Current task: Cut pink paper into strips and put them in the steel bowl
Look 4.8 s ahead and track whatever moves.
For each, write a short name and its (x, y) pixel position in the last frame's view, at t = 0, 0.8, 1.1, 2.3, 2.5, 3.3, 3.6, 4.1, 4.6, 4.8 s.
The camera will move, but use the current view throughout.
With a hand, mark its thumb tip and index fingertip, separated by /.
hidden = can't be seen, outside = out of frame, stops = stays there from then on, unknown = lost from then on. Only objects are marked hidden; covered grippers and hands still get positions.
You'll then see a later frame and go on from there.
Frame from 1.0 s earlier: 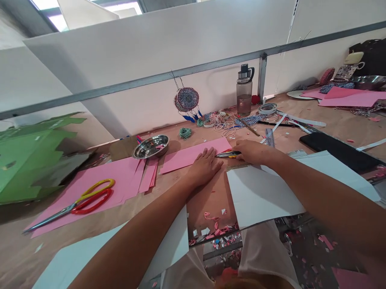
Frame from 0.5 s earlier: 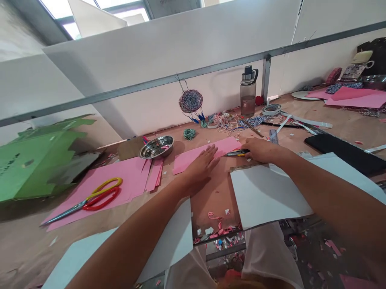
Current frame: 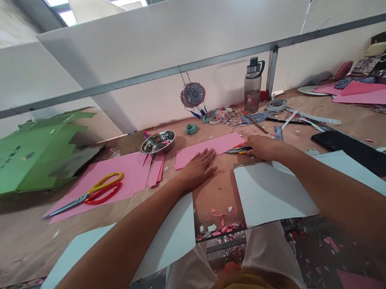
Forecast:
folded pink paper sheet: (210, 149) (215, 145) (215, 145) (220, 142) (221, 142) (223, 144) stops
yellow and black utility knife: (243, 150) (240, 149) (240, 149) (235, 153) (235, 152) (226, 158) (222, 160) (221, 160) (211, 166) (207, 172)
left hand: (216, 167)/(216, 154) (222, 161)/(221, 151) (211, 169)/(211, 155) (214, 164)/(215, 153) (204, 170)/(204, 157) (204, 171)/(205, 157) (202, 169)/(204, 157) (192, 164)/(200, 158) stops

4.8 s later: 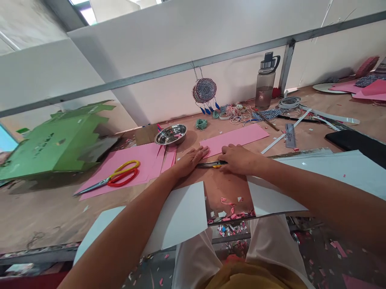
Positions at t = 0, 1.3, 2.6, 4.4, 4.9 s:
folded pink paper sheet: (234, 139) (237, 140) (228, 143) (210, 143) (210, 143)
narrow pink paper strip: hidden hidden (181, 141) (164, 149) (163, 151)
steel bowl: (171, 135) (171, 135) (171, 135) hidden (189, 114)
left hand: (202, 154)/(210, 151) (226, 158)/(225, 154) (185, 136)/(182, 135) (172, 151)/(168, 150) unknown
right hand: (220, 169)/(221, 164) (240, 149)/(237, 149) (233, 145)/(228, 133) unknown

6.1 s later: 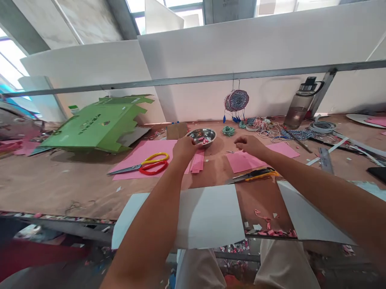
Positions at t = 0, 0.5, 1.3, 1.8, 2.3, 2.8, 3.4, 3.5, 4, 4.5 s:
folded pink paper sheet: (263, 157) (272, 156) (265, 158) (254, 155) stops
left hand: (203, 147)/(197, 149) (243, 167)/(242, 165) (229, 157)/(235, 157) (228, 163)/(227, 165) (227, 160)/(222, 164) (226, 161)/(220, 164) stops
right hand: (237, 146)/(235, 145) (259, 163)/(259, 166) (252, 161)/(248, 157) (265, 158)/(262, 160) (268, 157)/(271, 161) stops

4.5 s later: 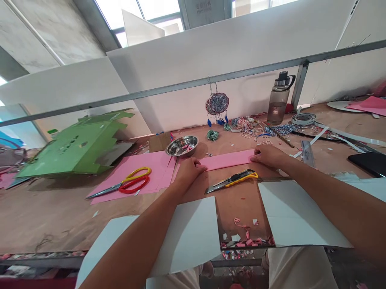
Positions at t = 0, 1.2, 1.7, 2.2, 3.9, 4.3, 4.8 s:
folded pink paper sheet: (227, 160) (236, 159) (232, 158) stops
left hand: (205, 168)/(201, 169) (228, 169)/(231, 169) (236, 170)/(233, 171) (240, 171)/(238, 171) (235, 171)/(234, 172) (229, 176)/(233, 171) (226, 182)/(229, 179)
right hand: (252, 160)/(256, 158) (262, 157)/(258, 151) unknown

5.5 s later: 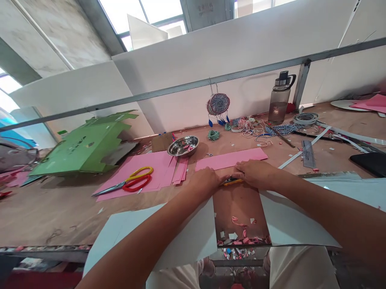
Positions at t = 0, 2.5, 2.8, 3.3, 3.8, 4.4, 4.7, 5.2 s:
folded pink paper sheet: (232, 159) (226, 155) (230, 155) (223, 155) stops
yellow and black utility knife: (231, 180) (238, 169) (261, 141) (269, 148) (270, 151) (271, 153) stops
left hand: (225, 181)/(219, 179) (211, 165)/(207, 177) (222, 169)/(222, 167) (241, 168)/(240, 158) (249, 167)/(246, 157) unknown
right hand: (242, 182)/(235, 179) (243, 171)/(242, 170) (264, 145)/(261, 141) (276, 152)/(273, 149) (277, 154)/(270, 151) (277, 156)/(273, 154) (280, 156)/(274, 155) (278, 160)/(275, 159)

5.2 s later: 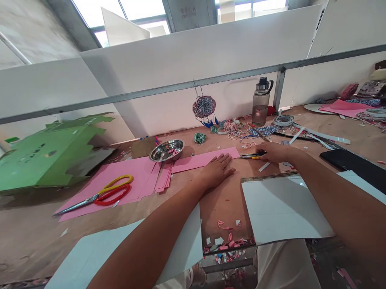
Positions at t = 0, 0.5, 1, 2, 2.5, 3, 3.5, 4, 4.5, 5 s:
folded pink paper sheet: (206, 159) (205, 159) (205, 160) (205, 159) (207, 159) (207, 159) (207, 159) (210, 159) (212, 158) (215, 158)
yellow and black utility knife: (255, 156) (251, 157) (251, 159) (245, 160) (245, 160) (245, 160) (240, 162) (241, 162) (238, 163) (236, 163)
left hand: (234, 170)/(232, 158) (232, 168)/(233, 158) (232, 167)/(231, 157) (221, 169)/(222, 160) (224, 169)/(223, 160) (223, 169)/(223, 160) (223, 169)/(223, 159) (228, 165)/(227, 158) (207, 171)/(212, 161) (215, 172)/(214, 161)
right hand: (261, 160)/(259, 159) (259, 161)/(256, 161) (258, 164)/(256, 163) (251, 166)/(249, 163) (253, 165)/(250, 163) (253, 164)/(250, 164) (246, 167)/(244, 166) (248, 166)/(244, 164) (244, 167)/(240, 164) (242, 167)/(238, 165)

